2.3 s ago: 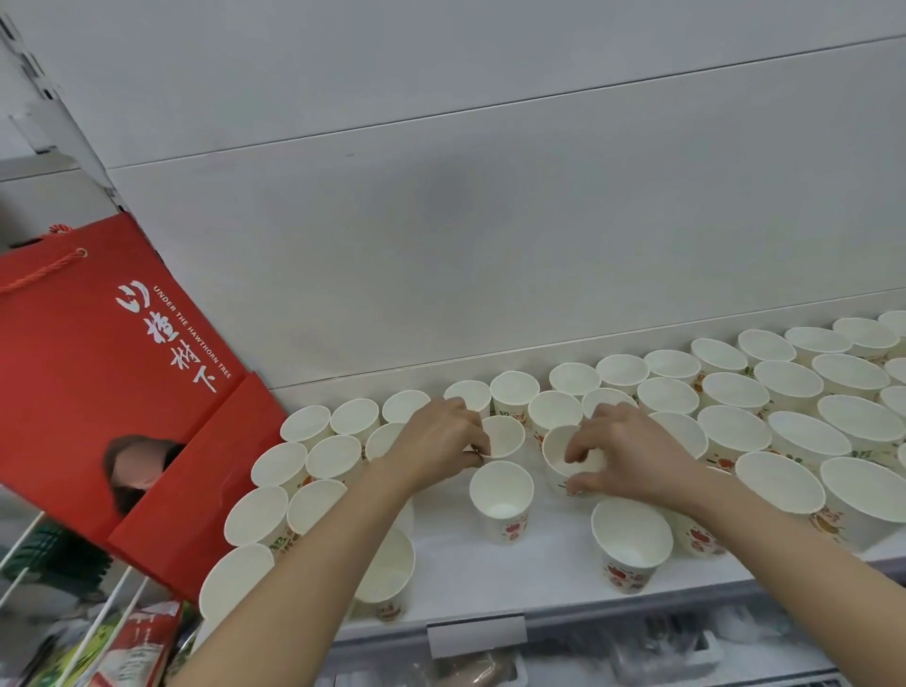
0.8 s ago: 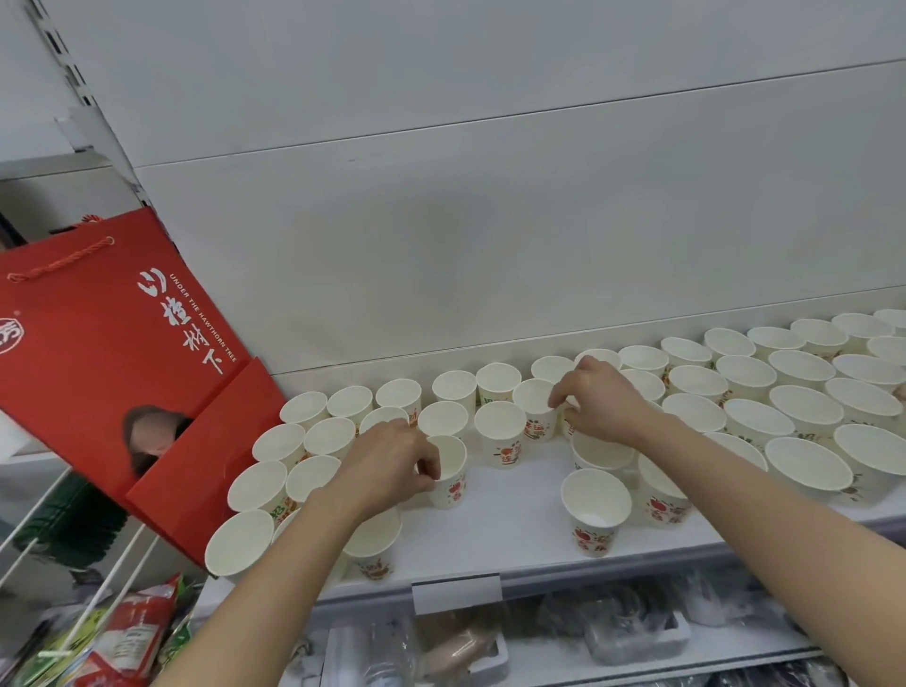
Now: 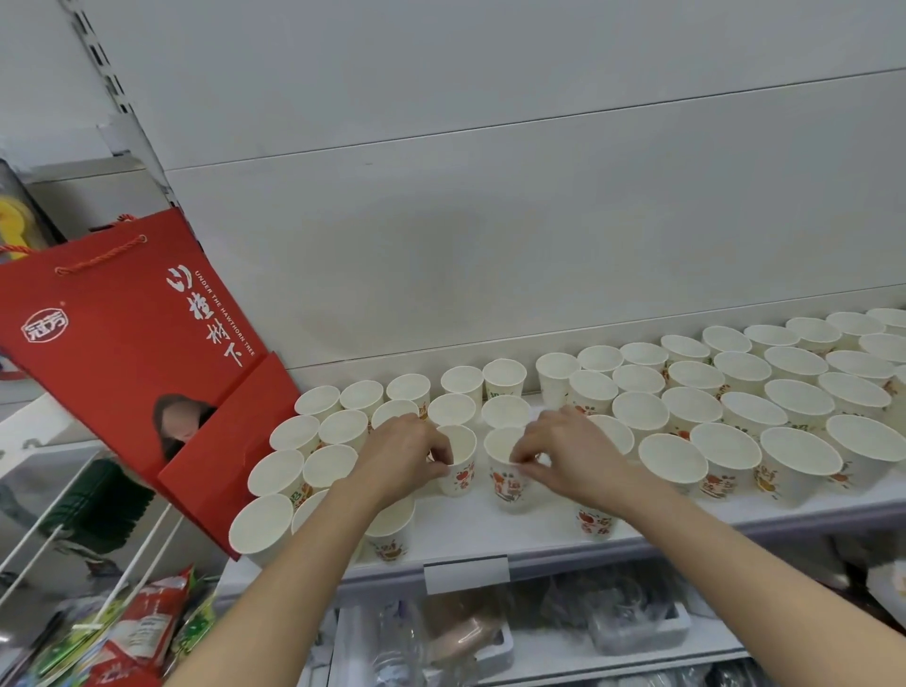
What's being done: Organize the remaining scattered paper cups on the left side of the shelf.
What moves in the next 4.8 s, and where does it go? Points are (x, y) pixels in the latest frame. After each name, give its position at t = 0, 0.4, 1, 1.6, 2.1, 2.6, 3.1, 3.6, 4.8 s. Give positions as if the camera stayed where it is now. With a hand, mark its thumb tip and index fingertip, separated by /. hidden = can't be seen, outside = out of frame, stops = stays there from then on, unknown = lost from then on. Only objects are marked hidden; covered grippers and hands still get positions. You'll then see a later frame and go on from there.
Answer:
white printed paper cup: (596, 517) (596, 517) (571, 487) (469, 497) (459, 512) stops
white printed paper cup: (610, 438) (610, 438) (603, 449) (562, 497) (517, 504) stops
left hand: (448, 461)/(450, 457) (473, 457)/(475, 443) (583, 498)/(573, 488) (481, 501)/(473, 498) (479, 470)/(440, 407) (487, 418)/(455, 380) (483, 394)/(471, 375) (476, 441)/(452, 394) (424, 457)/(406, 452)
right hand: (518, 462)/(513, 464) (521, 453)/(516, 445) (618, 458)/(615, 445) (582, 502)/(585, 496) (543, 441)/(535, 407) (513, 360)/(507, 367) (489, 377)/(499, 398) (506, 388)/(503, 374) (506, 459)/(520, 415)

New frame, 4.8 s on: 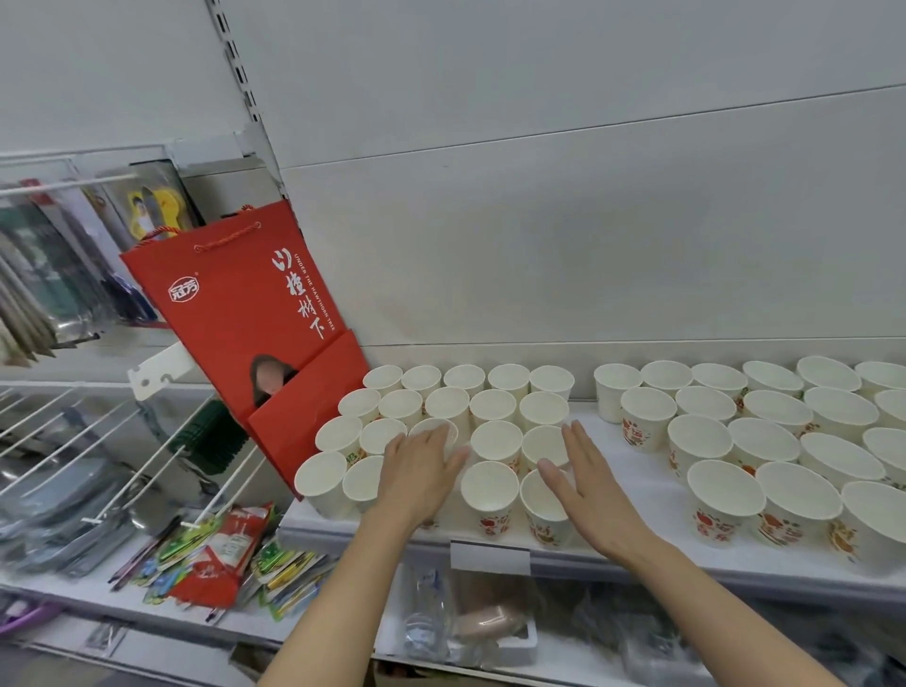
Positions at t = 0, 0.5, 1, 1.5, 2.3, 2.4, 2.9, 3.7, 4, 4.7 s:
white printed paper cup: (490, 499) (490, 499) (488, 510) (483, 500) (483, 500) (483, 500) (477, 503) (558, 451) stops
white printed paper cup: (546, 509) (541, 516) (563, 498) (555, 506) (544, 519) (539, 516) stops
white printed paper cup: (647, 416) (647, 416) (647, 416) (647, 416) (647, 416) (647, 416) (647, 416) (647, 416) (647, 416) (605, 423)
left hand: (463, 444)/(449, 436) (462, 440)/(455, 455) (456, 437)/(455, 443) (414, 446)/(405, 453) (404, 433)/(404, 447) (425, 452)/(423, 440) (497, 517)/(480, 516) (598, 389)/(609, 384) (577, 421)/(585, 406) (608, 416)/(606, 421)
right hand: (538, 459)/(563, 419) (515, 458)/(524, 423) (473, 434)/(482, 443) (481, 449)/(504, 439) (510, 452)/(547, 421) (517, 466)/(554, 432) (526, 519)/(566, 473) (702, 382)/(687, 378) (702, 378)/(673, 371) (690, 409)/(696, 419)

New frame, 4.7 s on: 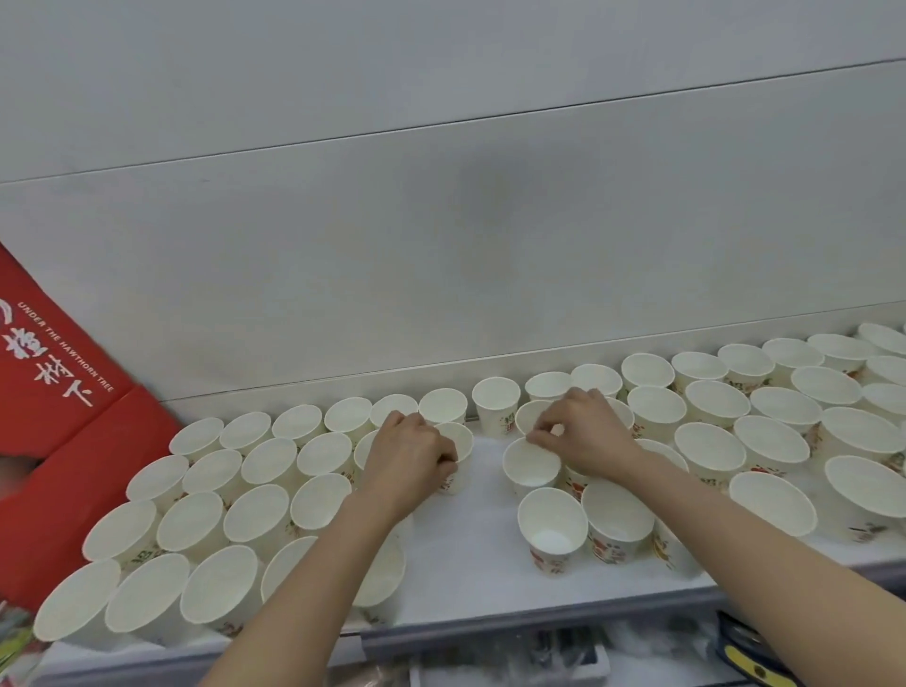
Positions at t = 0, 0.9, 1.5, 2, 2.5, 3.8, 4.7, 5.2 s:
white printed paper cup: (452, 455) (439, 472) (439, 472) (442, 469) (451, 455) (449, 450) stops
white printed paper cup: (535, 421) (535, 421) (535, 421) (538, 444) (530, 441) (502, 444) (512, 450) (512, 450)
white printed paper cup: (532, 469) (532, 469) (532, 469) (532, 469) (532, 469) (532, 469) (448, 506) (441, 495)
white printed paper cup: (552, 531) (552, 531) (552, 531) (552, 531) (552, 531) (552, 531) (552, 531) (511, 534)
white printed paper cup: (580, 475) (580, 475) (580, 475) (580, 475) (580, 475) (580, 475) (553, 472) (535, 487)
left hand: (449, 450)/(450, 454) (449, 410)/(445, 402) (444, 413)/(446, 409) (429, 486)/(427, 474) (435, 465)/(442, 464) (454, 452)/(457, 435) (450, 503)/(454, 493) (532, 571)/(517, 564)
right hand: (530, 429)/(538, 436) (518, 399)/(510, 391) (495, 412)/(492, 412) (568, 450)/(554, 444) (546, 455)/(538, 455) (499, 459)/(509, 458) (576, 487)/(566, 479) (570, 491)/(548, 473)

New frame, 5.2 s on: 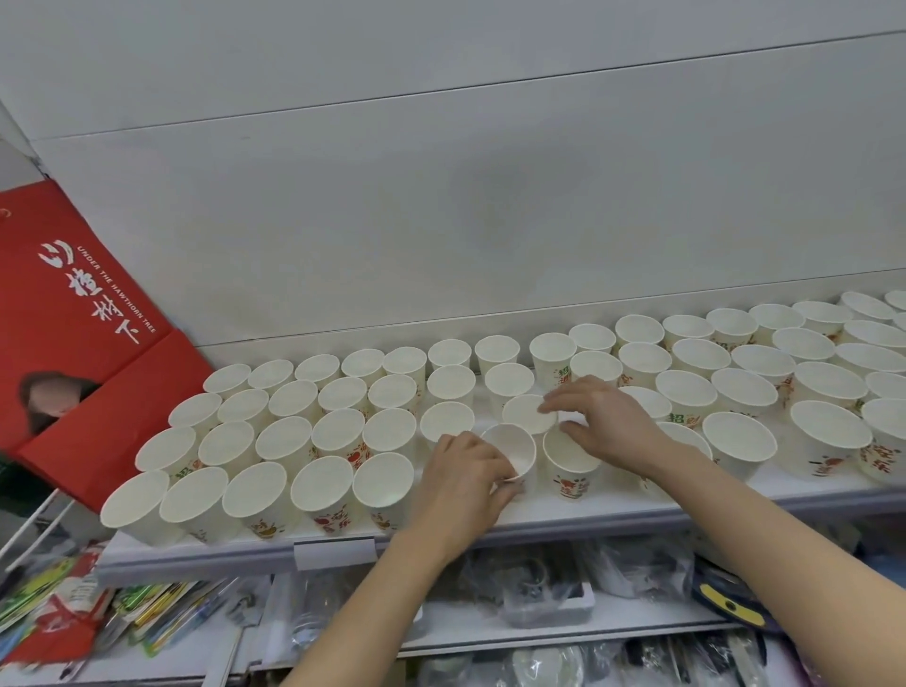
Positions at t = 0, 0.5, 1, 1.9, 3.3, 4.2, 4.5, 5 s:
white printed paper cup: (507, 459) (475, 470) (468, 476) (460, 484) hidden hidden (468, 469) (454, 476)
white printed paper cup: (529, 421) (533, 429) (511, 439) (511, 442) (501, 422) (505, 420) (501, 419) (506, 425)
white printed paper cup: (572, 460) (591, 446) (612, 439) (594, 451) (509, 487) (517, 475) (517, 475) (509, 476)
left hand: (523, 485)/(511, 481) (482, 498)/(473, 496) (476, 486)/(472, 470) (463, 483)/(454, 479) (497, 436)/(478, 392) (517, 435)/(486, 393) (476, 437)/(451, 394) (462, 498)/(453, 493)
right hand: (560, 423)/(541, 409) (571, 464)/(584, 405) (520, 443)/(518, 444) (599, 471)/(602, 463) (508, 439)/(513, 398) (494, 349)/(503, 345) (514, 391)/(516, 364) (488, 493)/(510, 437)

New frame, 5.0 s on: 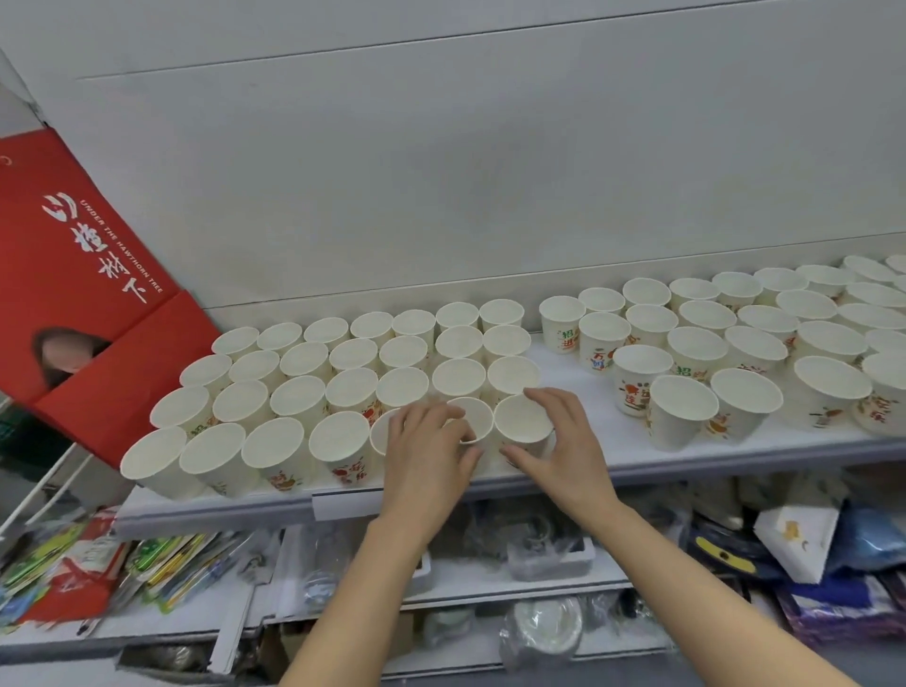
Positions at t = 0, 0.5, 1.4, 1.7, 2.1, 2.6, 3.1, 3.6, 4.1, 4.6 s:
white printed paper cup: (562, 322) (562, 322) (562, 308) stops
white printed paper cup: (603, 340) (603, 340) (603, 340) (598, 343) (586, 353) (599, 346) (575, 340) (599, 320) stops
white printed paper cup: (651, 324) (651, 324) (651, 324) (651, 324) (651, 324) (647, 328) (644, 331) (638, 330) (611, 353) (609, 358)
white printed paper cup: (641, 375) (641, 375) (641, 375) (641, 375) (641, 375) (641, 375) (641, 375) (642, 376) (589, 399) (589, 399)
left hand: (478, 451)/(469, 446) (507, 383)/(502, 367) (538, 320)/(562, 308) (582, 326)/(589, 317) (561, 318)/(564, 304) (598, 352)/(588, 353) (531, 359)/(538, 360) (616, 385)/(623, 375) (573, 363)/(593, 355) (563, 312)/(560, 316)
right hand: (503, 446)/(525, 392) (593, 372)/(599, 344) (619, 313)/(601, 319) (627, 312)/(606, 320) (631, 301)/(617, 294) (592, 311)/(591, 316) (644, 318)/(641, 315) (649, 342)/(641, 341) (630, 351)/(623, 342) (587, 319)/(615, 319)

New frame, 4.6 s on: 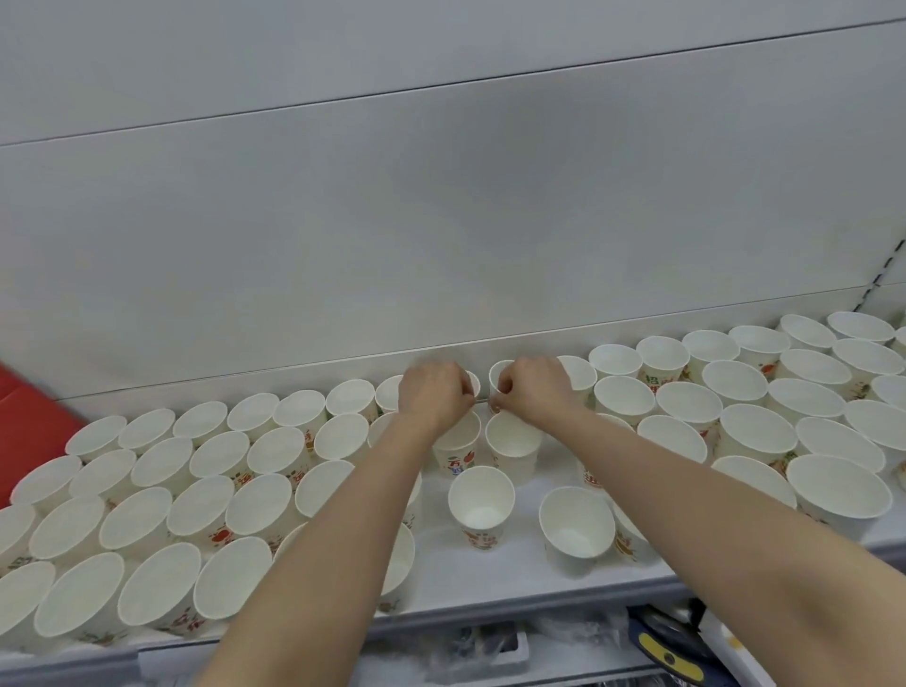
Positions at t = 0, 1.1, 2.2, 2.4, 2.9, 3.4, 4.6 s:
white printed paper cup: (456, 443) (457, 443) (448, 426) stops
white printed paper cup: (514, 446) (513, 447) (505, 429) stops
white printed paper cup: (481, 507) (481, 507) (466, 494) (465, 486) (462, 481) (464, 484) (455, 474)
white printed paper cup: (578, 531) (578, 531) (559, 519) (523, 492) (519, 481) (515, 484) (518, 470)
white printed paper cup: (631, 535) (631, 535) (631, 535) (631, 535) (631, 535) (631, 535) (550, 554)
white printed paper cup: (755, 483) (755, 483) (755, 483) (755, 483) (755, 483) (755, 483) (712, 475)
left hand: (465, 392)/(464, 394) (454, 422)/(457, 408) (473, 499)/(463, 494) (471, 497)/(466, 487) (457, 478)/(461, 474) (458, 486)/(457, 480) (543, 560)/(539, 551)
right hand: (492, 398)/(519, 401) (503, 403)/(499, 400) (561, 555)/(569, 548) (531, 513)/(538, 509) (559, 486)/(538, 477) (511, 484)/(510, 481) (752, 525)/(765, 520)

